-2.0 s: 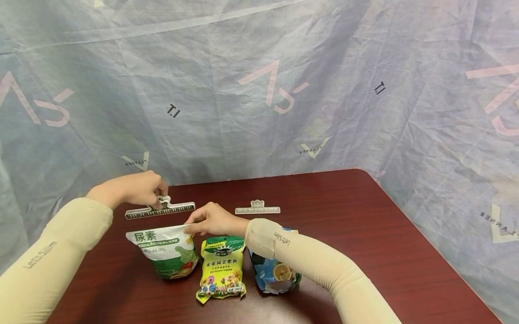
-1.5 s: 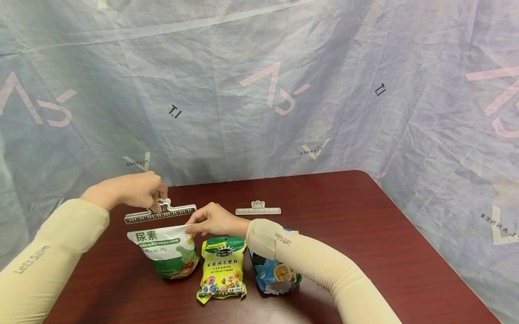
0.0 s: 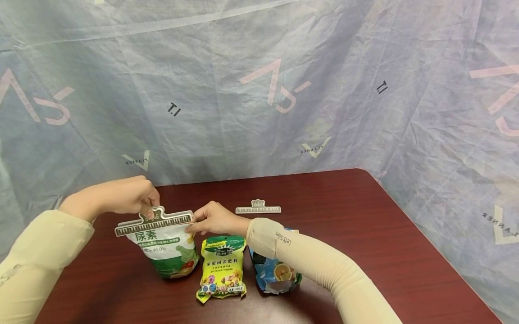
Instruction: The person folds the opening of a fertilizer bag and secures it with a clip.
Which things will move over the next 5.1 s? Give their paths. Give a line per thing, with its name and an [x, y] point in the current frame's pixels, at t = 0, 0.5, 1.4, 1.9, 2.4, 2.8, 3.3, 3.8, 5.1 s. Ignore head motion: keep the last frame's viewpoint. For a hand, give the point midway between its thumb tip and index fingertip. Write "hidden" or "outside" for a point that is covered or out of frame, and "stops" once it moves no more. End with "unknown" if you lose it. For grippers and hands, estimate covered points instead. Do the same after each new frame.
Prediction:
large white piano-key clip: [155, 222] [156, 225] [158, 227] [159, 230] stops
left hand: [153, 219] [153, 222] [157, 224] [158, 226] [159, 226] [162, 225] stops

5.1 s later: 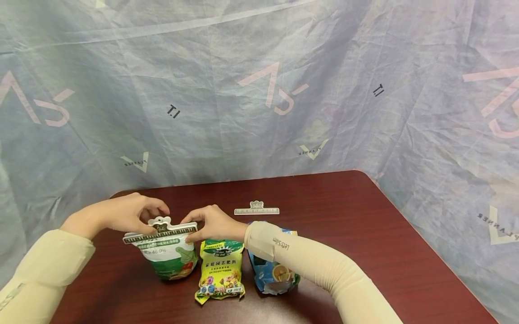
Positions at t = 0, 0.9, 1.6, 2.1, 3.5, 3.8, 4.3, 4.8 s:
green and white fertilizer bag: [168, 255] [168, 254] [168, 254] [169, 254] [168, 253] [167, 255] [162, 263] [155, 273]
left hand: [163, 226] [147, 231] [140, 240] [141, 239] [141, 235] [141, 232] [139, 233] [135, 237]

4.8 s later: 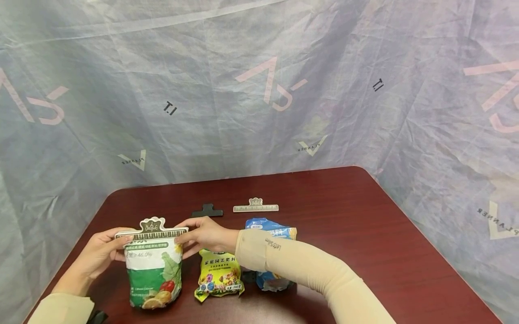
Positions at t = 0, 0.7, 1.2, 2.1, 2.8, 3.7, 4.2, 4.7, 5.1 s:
large white piano-key clip: [152, 232] [154, 235] [156, 233] [159, 234] [161, 237] stops
left hand: [133, 236] [135, 238] [138, 238] [140, 240] [143, 241] [145, 245] [144, 247] [133, 242] [128, 242]
right hand: [173, 236] [174, 239] [175, 238] [179, 236] [182, 239] [183, 241] [181, 241] [179, 239] [179, 235]

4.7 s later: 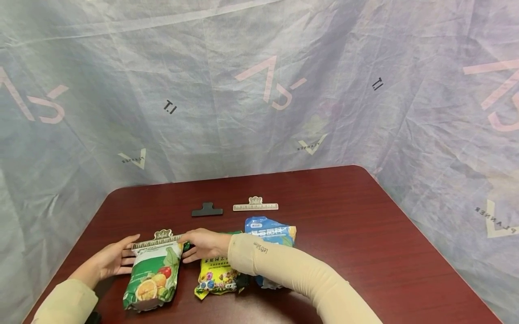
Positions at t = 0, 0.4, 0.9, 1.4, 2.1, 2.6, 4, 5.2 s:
left hand: [133, 241] [129, 240] [131, 238] [133, 234] [154, 218] [187, 216] [205, 237] [215, 239]
right hand: [179, 238] [179, 234] [183, 231] [188, 221] [192, 212] [205, 216] [231, 229] [229, 238]

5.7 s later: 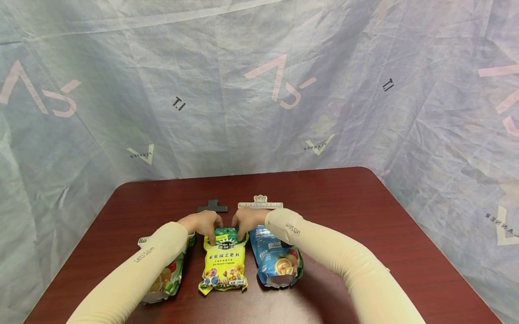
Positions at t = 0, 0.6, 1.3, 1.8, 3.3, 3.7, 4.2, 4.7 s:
yellow fertilizer bag: [225, 260] [224, 260] [225, 259] [225, 258] [225, 251] [226, 248] [228, 243] [230, 234]
left hand: [220, 237] [217, 239] [216, 236] [216, 236] [215, 226] [216, 223] [217, 219] [217, 215]
right hand: [235, 235] [234, 235] [236, 232] [236, 231] [234, 220] [235, 217] [236, 212] [237, 207]

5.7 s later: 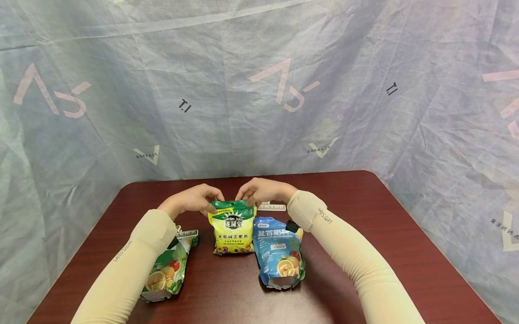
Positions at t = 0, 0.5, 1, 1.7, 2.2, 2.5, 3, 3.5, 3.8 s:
left hand: [220, 211] [219, 211] [220, 208] [226, 210] [228, 212] [229, 215] [232, 221] stops

